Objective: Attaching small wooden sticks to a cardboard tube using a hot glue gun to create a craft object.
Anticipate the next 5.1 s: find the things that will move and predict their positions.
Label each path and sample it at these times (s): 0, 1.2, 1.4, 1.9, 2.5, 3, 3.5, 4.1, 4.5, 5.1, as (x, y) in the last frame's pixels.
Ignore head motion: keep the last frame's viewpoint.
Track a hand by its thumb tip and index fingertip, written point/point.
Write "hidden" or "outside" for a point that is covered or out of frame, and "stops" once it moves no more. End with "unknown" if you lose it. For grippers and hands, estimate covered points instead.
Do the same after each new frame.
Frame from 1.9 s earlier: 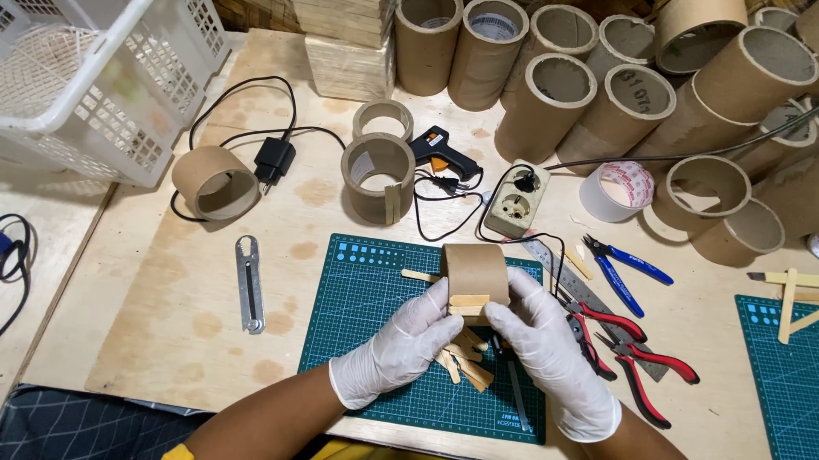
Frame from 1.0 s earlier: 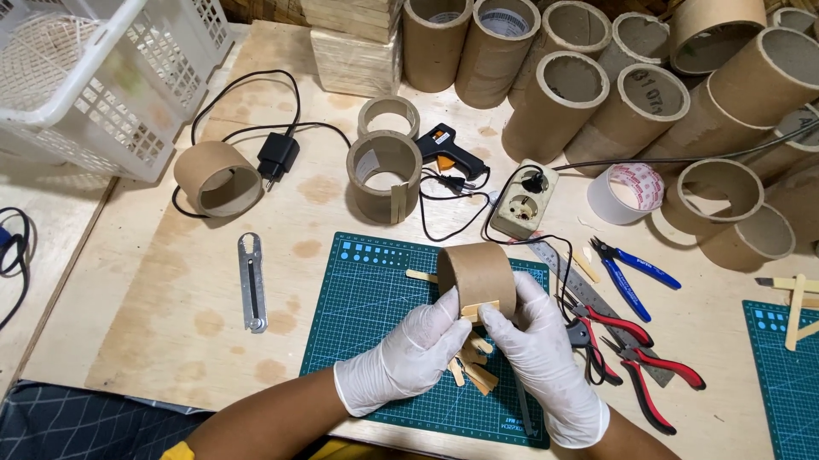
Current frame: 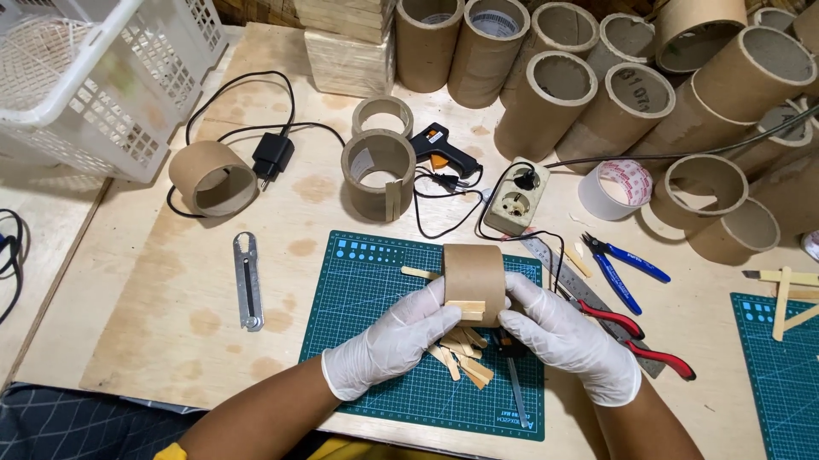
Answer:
short cardboard tube with glued sticks: (473, 284) (430, 275) (375, 246) stops
black hot glue gun with glue stick: (508, 342) (508, 342) (508, 342) (510, 331) (584, 330) (563, 324) (557, 328) (543, 329) (544, 326) (530, 317)
small flat wooden stick: hidden (414, 339) (414, 339) (414, 339) (415, 337) (460, 304) (479, 298) stops
left hand: (462, 307)/(489, 271) (428, 297)/(440, 278) (388, 281)/(387, 262) (396, 289)/(377, 267) (409, 343)/(405, 326) (458, 317)/(463, 304) (467, 311)/(477, 291) (474, 316)/(476, 312) (470, 319)/(473, 302) (470, 319)/(474, 302)
right hand: (503, 314)/(473, 274) (523, 305)/(509, 260) (542, 322)/(523, 294) (539, 340)/(510, 302) (570, 330)/(571, 297) (568, 333)/(527, 300) (554, 347)/(531, 323) (546, 348)/(523, 327) (545, 346)/(525, 340) (532, 345)/(511, 319)

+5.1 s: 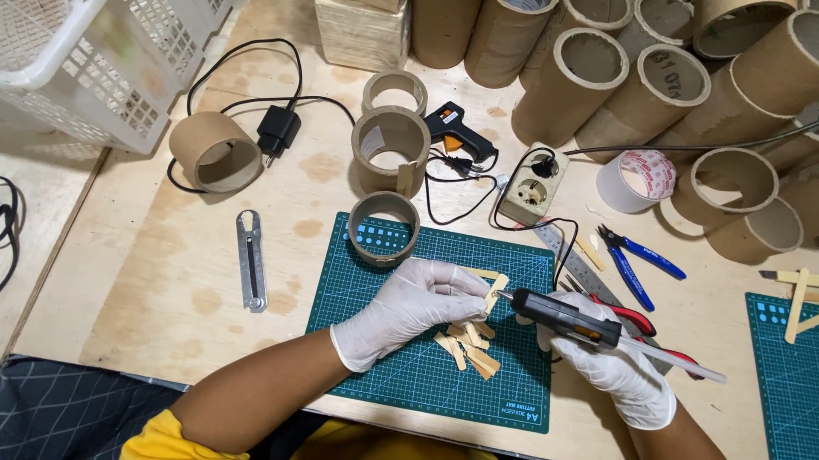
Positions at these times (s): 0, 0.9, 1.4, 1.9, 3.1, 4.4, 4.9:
black hot glue gun with glue stick: (566, 319) (561, 325) (561, 326) (564, 328) (551, 324) (553, 315) (660, 203)
small flat wooden stick: (494, 293) (493, 290) (493, 290) (496, 291) (491, 281) (458, 248) (445, 237)
left hand: (487, 312)/(490, 294) (486, 308)/(491, 291) (486, 307)/(492, 290) (487, 309)/(494, 292) (483, 299)/(487, 281) (450, 266)/(451, 246) (440, 254)/(442, 234)
right hand: (549, 341)/(526, 312) (546, 336)/(535, 313) (541, 340)/(533, 319) (539, 341)/(533, 321) (538, 339)/(540, 322) (575, 335)/(564, 286) (654, 232)/(692, 197)

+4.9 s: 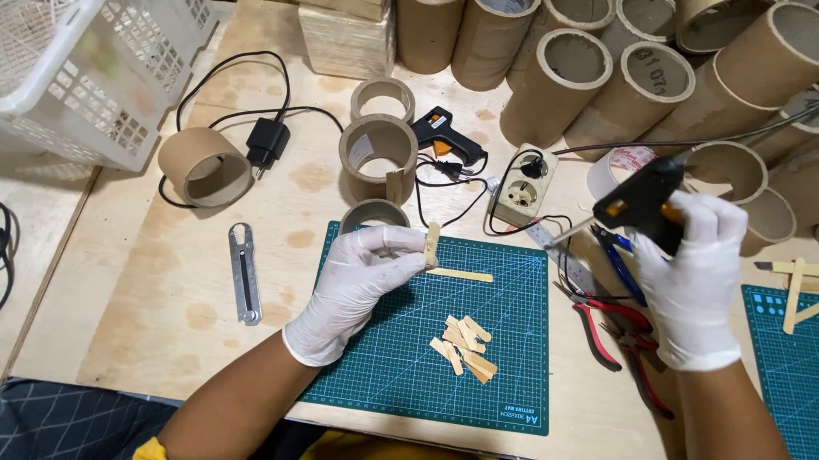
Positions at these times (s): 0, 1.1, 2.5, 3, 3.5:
black hot glue gun with glue stick: (642, 202) (651, 178) (637, 207) stops
small flat wooden stick: (431, 244) (432, 243) (449, 255) (467, 273) (484, 314)
wide plain cardboard ring: (719, 179) (719, 179) (717, 192) (709, 204) (709, 204)
left hand: (427, 261)/(429, 241) (428, 258)/(428, 241) (446, 272)/(448, 255) (462, 292)/(465, 273) (474, 330)/(479, 310)
right hand: (642, 229)/(677, 194) (650, 218)/(680, 165) (689, 248)/(681, 213) (582, 278)/(580, 261) (511, 299)/(503, 295)

